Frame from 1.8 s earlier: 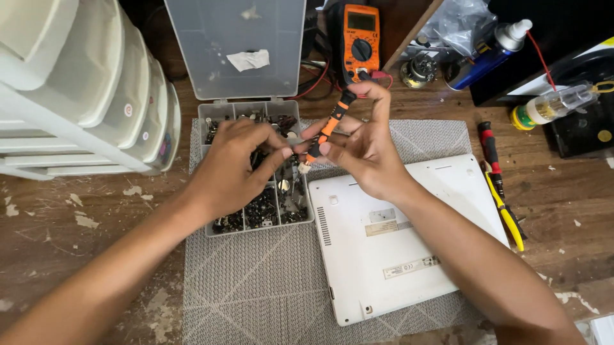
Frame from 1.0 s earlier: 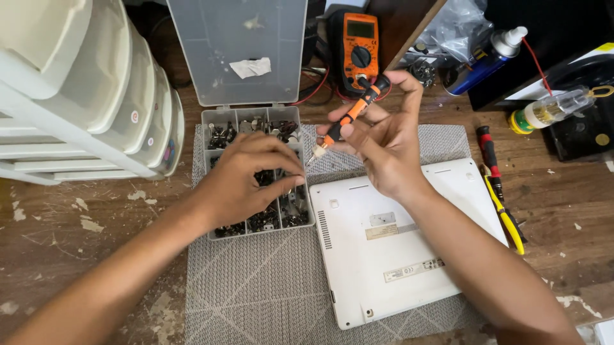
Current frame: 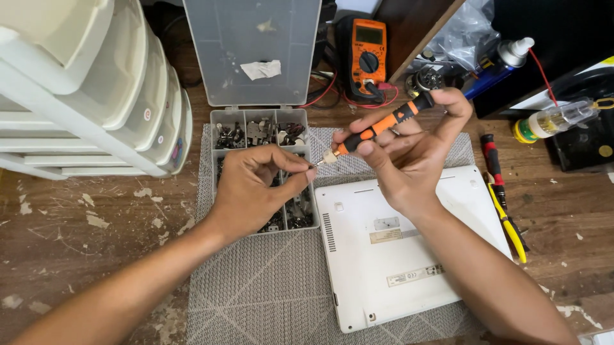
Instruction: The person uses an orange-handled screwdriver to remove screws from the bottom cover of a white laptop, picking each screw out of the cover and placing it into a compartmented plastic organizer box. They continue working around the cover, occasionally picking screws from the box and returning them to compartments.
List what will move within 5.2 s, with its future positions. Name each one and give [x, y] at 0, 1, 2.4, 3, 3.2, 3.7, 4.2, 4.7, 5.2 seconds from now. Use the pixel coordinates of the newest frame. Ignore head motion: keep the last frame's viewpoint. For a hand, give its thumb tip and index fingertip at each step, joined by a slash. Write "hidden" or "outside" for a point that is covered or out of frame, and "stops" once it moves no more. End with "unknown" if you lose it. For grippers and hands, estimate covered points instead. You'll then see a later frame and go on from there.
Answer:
orange and black screwdriver: [378, 127] [371, 127] [328, 151] [336, 157] [336, 157] [337, 157] [333, 162] [338, 156] [353, 139]
small black screw: [312, 167] [312, 168] [325, 193] hidden hidden hidden hidden hidden [332, 187]
left hand: [311, 177]/[305, 173] [312, 178]/[308, 176] [290, 183]/[300, 170] [288, 183]/[301, 172] [289, 184]/[302, 173] [290, 184]/[301, 172] [284, 185]/[303, 170] stops
right hand: [364, 142]/[422, 108] [354, 145]/[408, 112] [323, 172]/[332, 120] [321, 182]/[349, 132] [321, 186]/[348, 135] [321, 184]/[348, 135] [326, 183]/[344, 138] [323, 181]/[346, 129] [346, 164]/[372, 107]

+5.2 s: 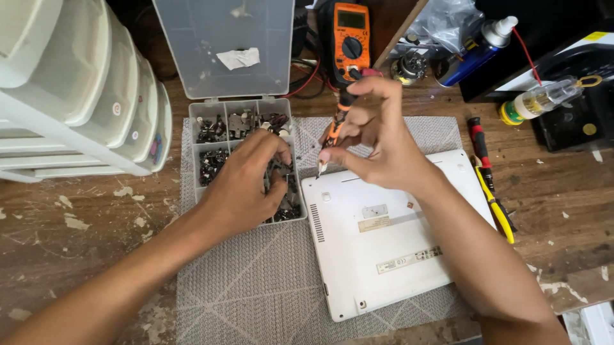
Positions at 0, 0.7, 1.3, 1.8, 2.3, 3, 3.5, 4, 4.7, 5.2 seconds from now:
orange and black screwdriver: [337, 127] [375, 121] [378, 120] [376, 129] [407, 125] [452, 159] [469, 173] [474, 188] outside [599, 284]
small black screw: [318, 176] [373, 170] [373, 170] [374, 171] [377, 172] [387, 201] [399, 204] [400, 214] [482, 251] [526, 271]
left hand: [271, 178]/[291, 165] [288, 181]/[296, 171] [291, 184]/[298, 173] [291, 183]/[297, 173] [291, 184]/[298, 174] [353, 222]/[351, 193] [393, 211]/[391, 206] [397, 217]/[395, 210] [381, 251]/[395, 229] [381, 317]/[421, 252]
right hand: [331, 152]/[353, 92] [362, 145]/[378, 96] [365, 145]/[383, 96] [367, 153]/[383, 100] [394, 151]/[433, 97] [427, 183]/[493, 139] [439, 189]/[530, 156] [437, 198]/[541, 176] [594, 247]/outside [579, 278]/outside

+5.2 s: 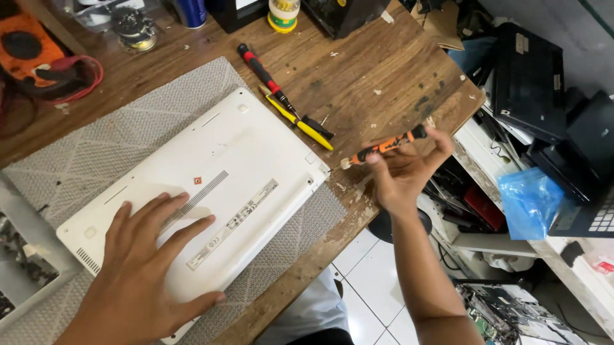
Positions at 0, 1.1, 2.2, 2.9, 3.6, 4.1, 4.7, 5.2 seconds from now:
orange and black screwdriver: [384, 147] [369, 165] [369, 165] [369, 164] [390, 159] [288, 110] [47, 118] [48, 118]
left hand: [221, 300]/[209, 222] [238, 272]/[230, 200] [313, 202]/[325, 156] [315, 186]/[328, 152] [322, 183]/[327, 153] [190, 177]/[191, 180] [33, 220]/[44, 215] [14, 221]/[29, 208]
right hand: [371, 151]/[422, 136] [358, 176]/[400, 170] [354, 173]/[399, 170] [354, 172]/[396, 166] [380, 158]/[430, 157] [262, 123]/[323, 70] [56, 132]/[17, 60] [60, 136]/[17, 61]

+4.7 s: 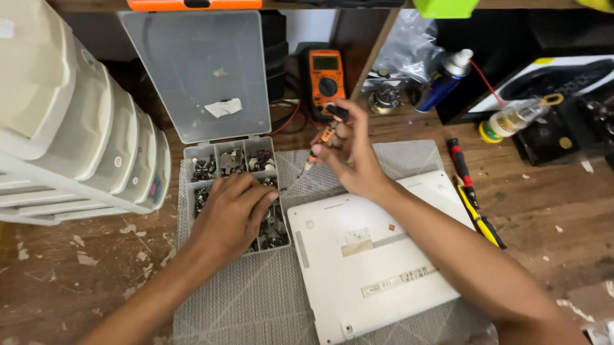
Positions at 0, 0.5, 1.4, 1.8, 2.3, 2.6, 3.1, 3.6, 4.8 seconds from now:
orange and black screwdriver: [324, 138] [335, 143] [333, 147] [326, 158] [330, 163] [332, 163] [342, 168] [337, 173] [344, 152]
small black screw: hidden hidden hidden hidden hidden hidden [283, 198] [280, 202] [296, 191]
right hand: [319, 148]/[341, 99] [328, 155]/[352, 105] [328, 158]/[343, 104] [321, 170]/[338, 114] [323, 178]/[345, 125] [328, 176]/[347, 127] [330, 182]/[356, 133] [328, 188]/[349, 144] [340, 161]/[369, 108]

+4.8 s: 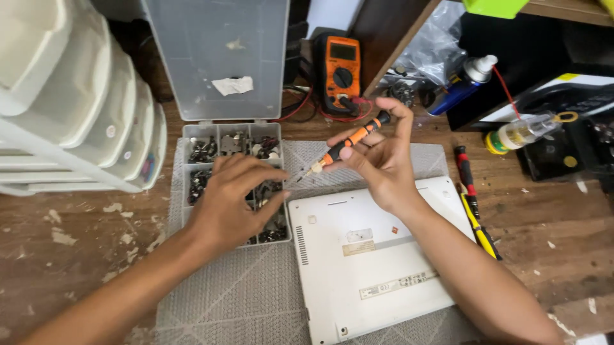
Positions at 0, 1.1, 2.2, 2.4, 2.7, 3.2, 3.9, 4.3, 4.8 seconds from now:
orange and black screwdriver: [349, 143] [369, 156] [368, 162] [370, 159] [370, 158] [373, 161] stops
small black screw: [298, 179] [357, 195] stops
left hand: [283, 192]/[287, 177] [284, 201]/[286, 195] stops
right hand: [345, 152]/[378, 101] [357, 170]/[378, 124] [361, 184]/[374, 136] [355, 179]/[379, 134] [358, 177]/[377, 134] [355, 179]/[387, 137] [361, 186]/[389, 144] [362, 185]/[388, 142] [360, 183]/[385, 141]

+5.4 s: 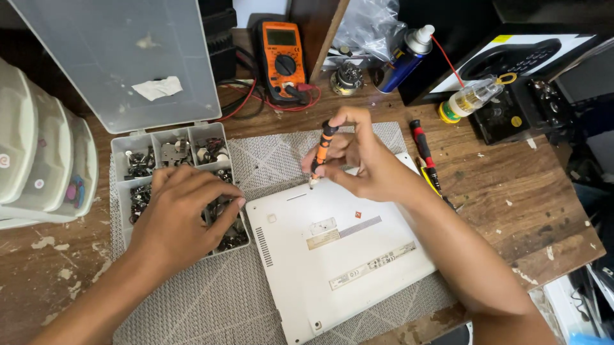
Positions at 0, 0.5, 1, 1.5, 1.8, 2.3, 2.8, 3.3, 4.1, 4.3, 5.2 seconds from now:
right hand: [313, 175]/[326, 125] [312, 176]/[334, 127] [312, 174]/[333, 127] [311, 175]/[334, 121] [311, 173]/[343, 127] [312, 174]/[332, 122] [311, 173]/[340, 128] [309, 176]/[331, 125] [308, 177]/[330, 125] [314, 170]/[338, 124] [312, 176]/[338, 135]

